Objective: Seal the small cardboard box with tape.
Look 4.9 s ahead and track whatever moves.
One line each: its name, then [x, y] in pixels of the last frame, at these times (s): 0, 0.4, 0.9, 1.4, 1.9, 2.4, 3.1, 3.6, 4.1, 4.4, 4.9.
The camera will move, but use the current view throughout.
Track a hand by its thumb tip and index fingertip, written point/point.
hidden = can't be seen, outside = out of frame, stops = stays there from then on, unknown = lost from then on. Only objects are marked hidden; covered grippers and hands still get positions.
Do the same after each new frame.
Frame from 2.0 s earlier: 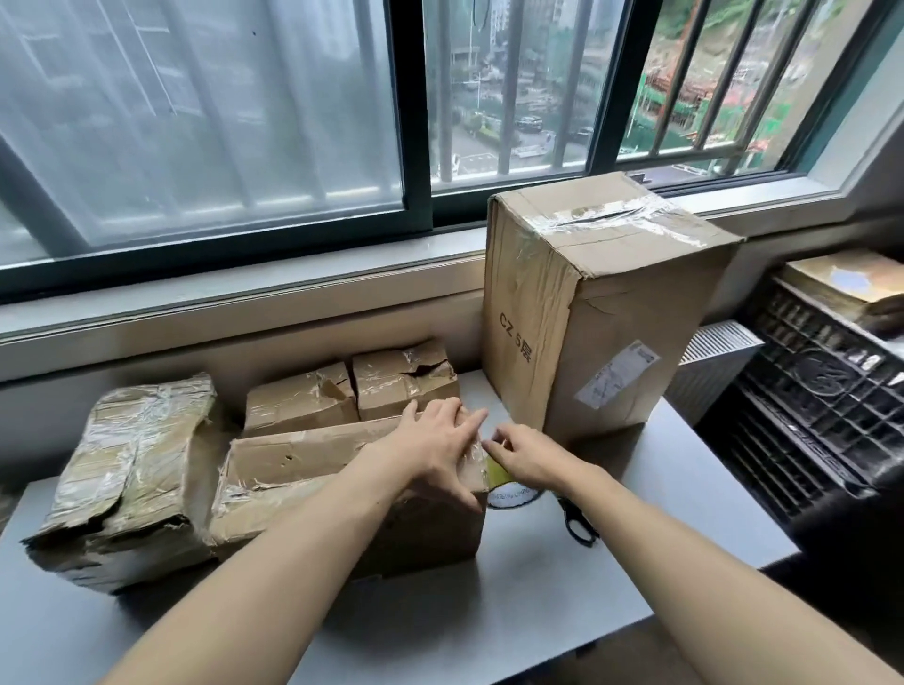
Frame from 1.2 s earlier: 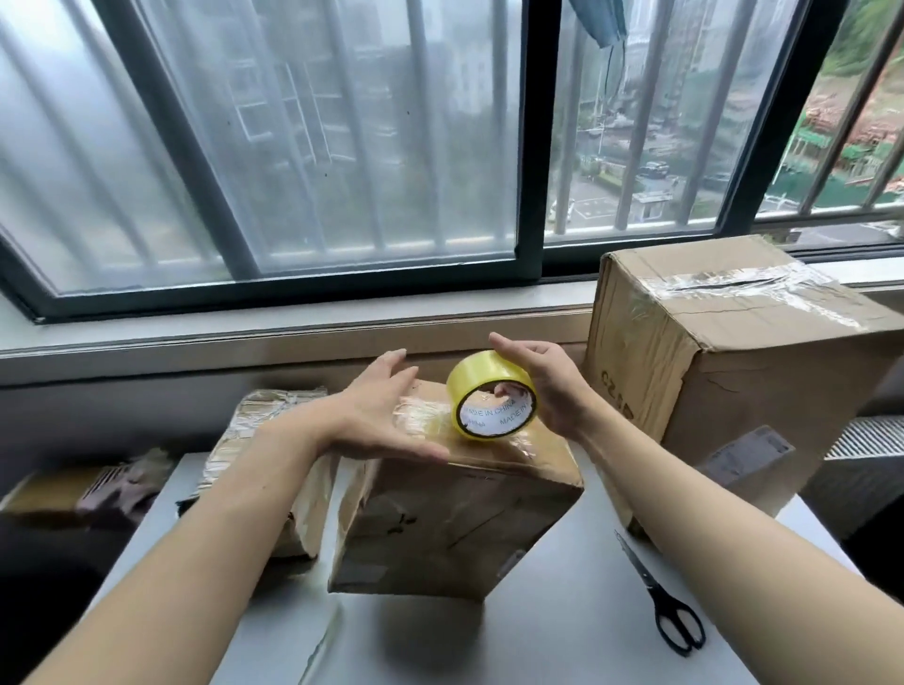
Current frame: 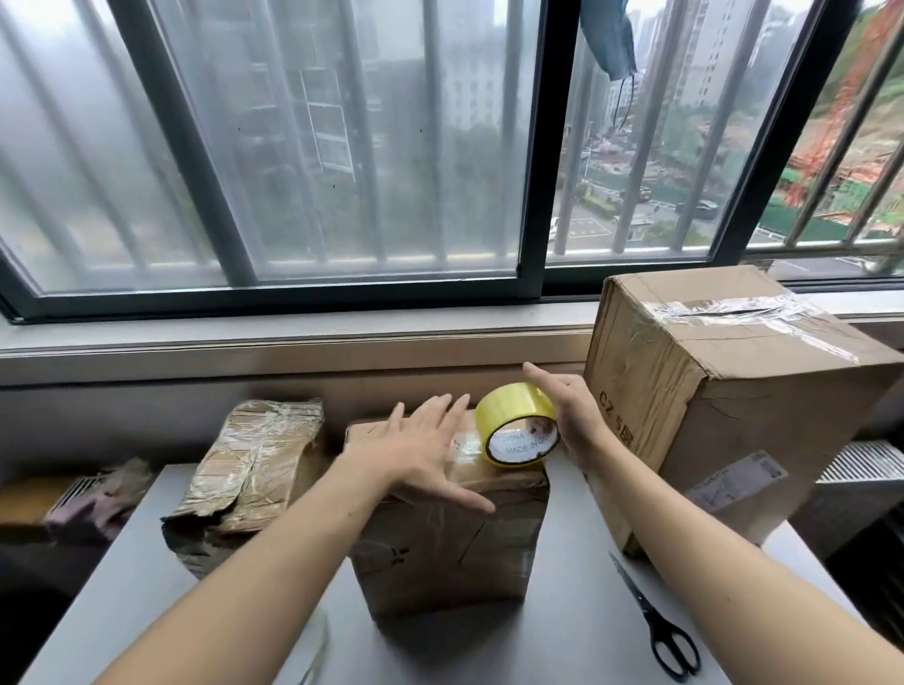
medium brown cardboard box: [445, 516] [447, 515] [452, 512] [496, 504] [437, 535] [442, 520] [450, 525] [450, 524] [451, 526] [449, 522] [452, 513]
yellow tape roll: [517, 425] [533, 407] [563, 461] [537, 394] [406, 437] [445, 462] [509, 455] [510, 455] [559, 458] [559, 454] [600, 477]
left hand: [488, 508]/[465, 393] [484, 503]/[472, 398] [539, 512]/[515, 399] [495, 473]/[501, 384] [409, 520]/[389, 409] [368, 549]/[367, 438] [404, 542]/[409, 437] [463, 432]/[470, 451] [469, 441]/[459, 463] [498, 436]/[495, 459] [514, 433]/[504, 460]
right hand: [517, 365]/[534, 406] [529, 345]/[556, 377] [563, 409]/[581, 449] [544, 336]/[550, 373] [415, 381]/[402, 420] [418, 418]/[462, 439] [478, 402]/[520, 426] [514, 406]/[538, 441] [534, 404]/[579, 430] [573, 407]/[554, 440] [598, 432]/[625, 457]

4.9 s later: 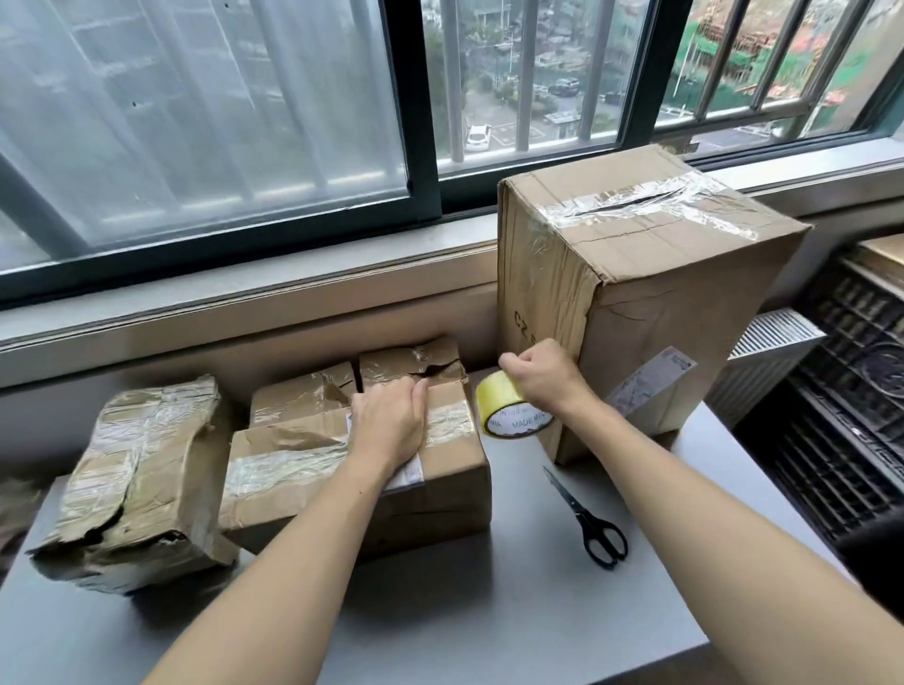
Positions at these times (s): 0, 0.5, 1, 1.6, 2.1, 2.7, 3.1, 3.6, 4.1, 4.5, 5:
medium brown cardboard box: [364, 473] [365, 483] [394, 456] [316, 489] [337, 481] [348, 486] [339, 478] [336, 478] [336, 474] [332, 476] [377, 471]
yellow tape roll: [511, 405] [507, 422] [445, 322] [259, 385] [255, 406] [310, 391] [414, 370] [419, 367] [460, 412] [471, 404] [400, 362]
left hand: [421, 375]/[415, 406] [485, 481]/[475, 385] [392, 430]/[388, 328] [248, 371]/[258, 379] [226, 399]/[221, 429] [290, 404]/[294, 391] [284, 369]/[285, 398] [372, 357]/[371, 376] [413, 363]/[405, 355] [405, 378]/[383, 373] [320, 348]/[327, 368]
right hand: [507, 357]/[533, 380] [505, 371]/[518, 406] [461, 261]/[467, 288] [239, 312]/[262, 362] [204, 347]/[264, 368] [288, 331]/[326, 365] [373, 304]/[422, 328] [425, 313]/[420, 341] [477, 369]/[483, 399] [487, 354]/[504, 383] [412, 297]/[424, 328]

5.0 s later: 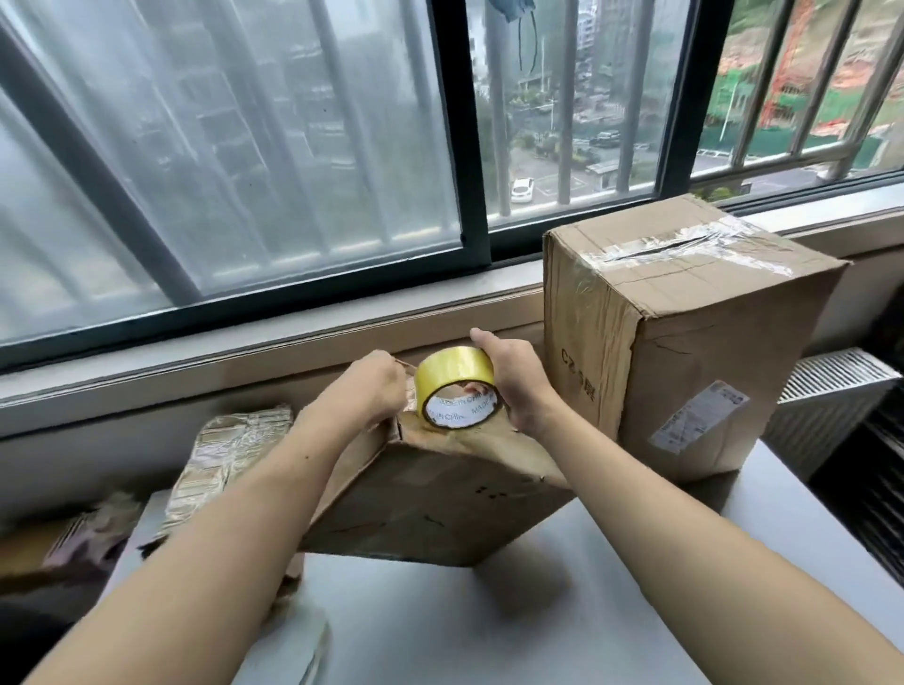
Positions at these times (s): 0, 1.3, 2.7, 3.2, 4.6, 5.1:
medium brown cardboard box: [435, 487] [442, 514] stops
yellow tape roll: [458, 388] [417, 463] [479, 445] [472, 450] [459, 455] [432, 458]
black-handled scissors: [644, 571] [644, 571] [644, 571] [644, 571] [555, 400] [433, 403]
left hand: [390, 376]/[394, 394] [333, 456]/[331, 466] [499, 408]/[490, 411] [531, 415]/[496, 422] [513, 380]/[502, 398] [432, 347]/[443, 367]
right hand: [469, 333]/[480, 358] [388, 417]/[428, 433] [498, 381]/[502, 407] [604, 474]/[604, 489] [550, 399]/[553, 397] [469, 429]/[472, 396]

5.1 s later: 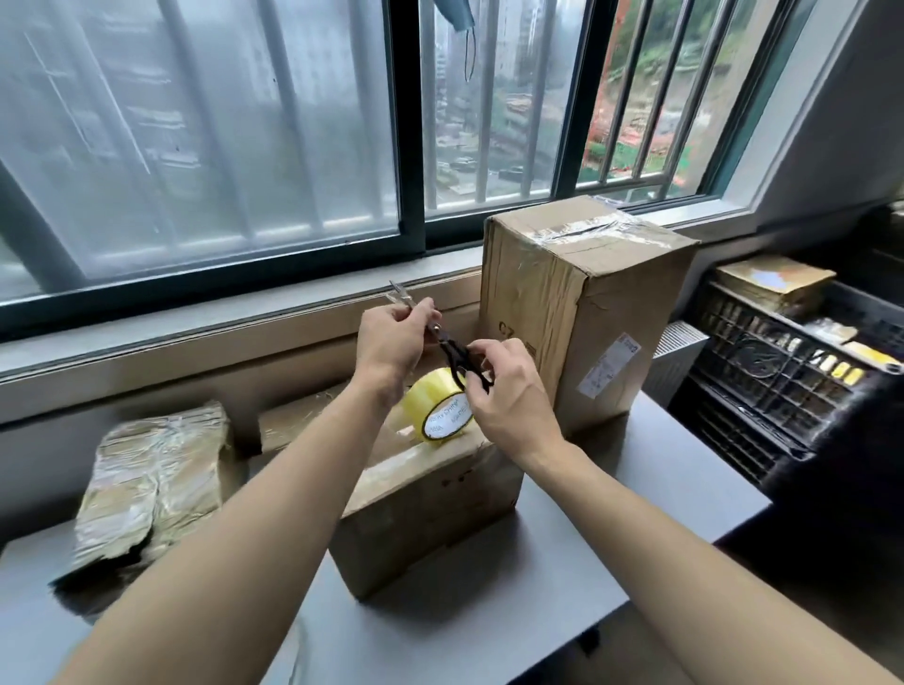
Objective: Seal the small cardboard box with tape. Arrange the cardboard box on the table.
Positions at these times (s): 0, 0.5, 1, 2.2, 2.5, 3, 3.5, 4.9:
yellow tape roll: [438, 405] [444, 407] [397, 350] [422, 352] [426, 358] [421, 333] [417, 291] [547, 222]
black-handled scissors: [449, 347] [489, 394] [473, 428] [408, 431] [418, 441] [451, 414] [493, 356] [611, 242]
left hand: [433, 303]/[441, 322] [452, 407]/[436, 385] [391, 344]/[377, 332] [424, 353]/[405, 331] [429, 355]/[409, 337] [426, 326]/[401, 322] [424, 276]/[404, 283] [532, 230]/[522, 220]
right hand: [472, 373]/[469, 346] [474, 406]/[487, 399] [464, 441]/[486, 456] [396, 434]/[417, 444] [399, 444]/[423, 454] [435, 428]/[466, 426] [495, 371]/[488, 373] [567, 197]/[563, 208]

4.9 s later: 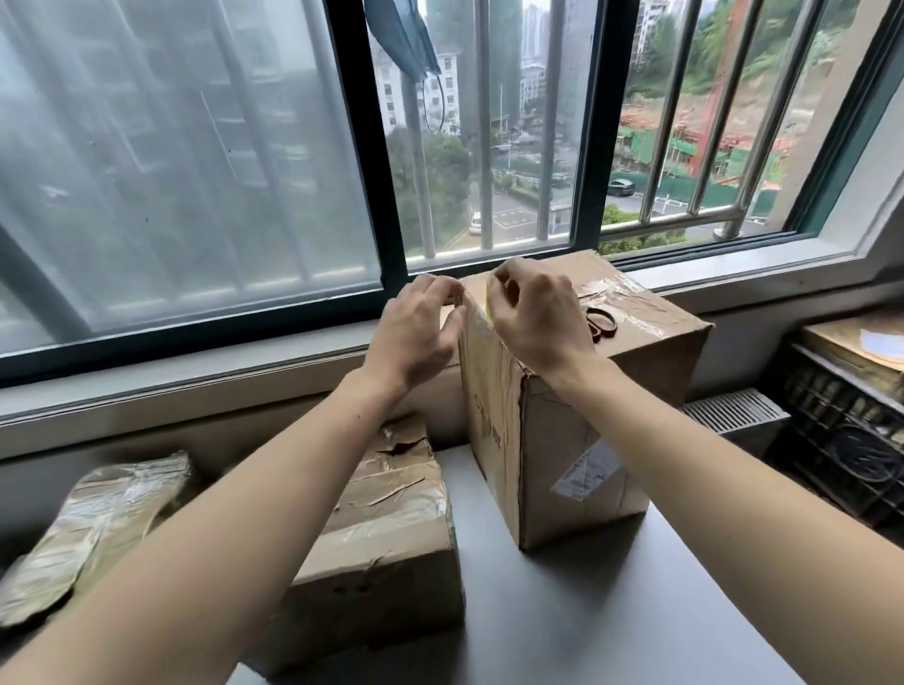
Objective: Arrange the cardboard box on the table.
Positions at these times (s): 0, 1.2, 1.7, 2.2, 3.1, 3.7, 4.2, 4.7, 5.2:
medium brown cardboard box: [360, 558] [370, 559] [363, 560] [357, 560] [364, 560] [345, 554] [340, 540] [350, 546] [350, 558]
yellow tape roll: [497, 297] [522, 296] stops
left hand: [462, 312]/[459, 296] [266, 538]/[255, 507] [279, 542]/[252, 503] [256, 533]/[231, 494] [240, 539]/[222, 550] [192, 517]/[196, 533] [223, 501]/[185, 509] [238, 511]/[230, 477] [230, 478]/[250, 506]
right hand: [495, 277]/[498, 287] [256, 553]/[263, 562] [263, 545]/[276, 555] [329, 516]/[349, 526] [279, 534]/[335, 498] [361, 485]/[417, 452] [396, 484]/[432, 461] [328, 519]/[351, 509] [349, 507]/[375, 498]

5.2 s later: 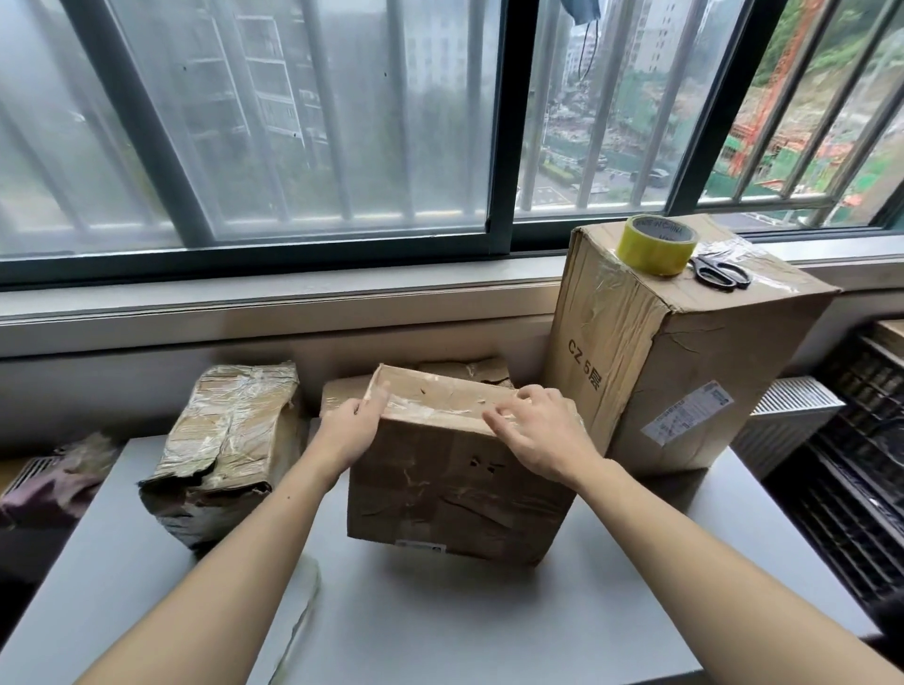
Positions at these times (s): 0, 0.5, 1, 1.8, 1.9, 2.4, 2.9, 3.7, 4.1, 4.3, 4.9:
medium brown cardboard box: [459, 466] [500, 500] [631, 519] [693, 477] [704, 479] [672, 468] stops
small cardboard box with torn flaps: [469, 373] [469, 373] [469, 373] [469, 373] [469, 373] [469, 373] [469, 373] [468, 397] [470, 401] [470, 402] [444, 508]
left hand: [386, 374]/[381, 407] [454, 443]/[405, 434] [566, 451]/[529, 435] [616, 439]/[583, 437] [606, 428]/[571, 429] [468, 434]/[462, 441] [403, 418]/[405, 421] [419, 423]/[421, 424] [416, 432]/[417, 434] [399, 431]/[400, 432] [404, 484]/[394, 467]
right hand: [487, 413]/[495, 413] [550, 436]/[585, 420] [694, 456]/[731, 442] [715, 402]/[717, 404] [691, 400]/[688, 411] [515, 405]/[518, 414] [458, 418]/[468, 412] [477, 424]/[463, 406] [484, 429]/[472, 405] [484, 416]/[473, 405] [470, 530]/[455, 518]

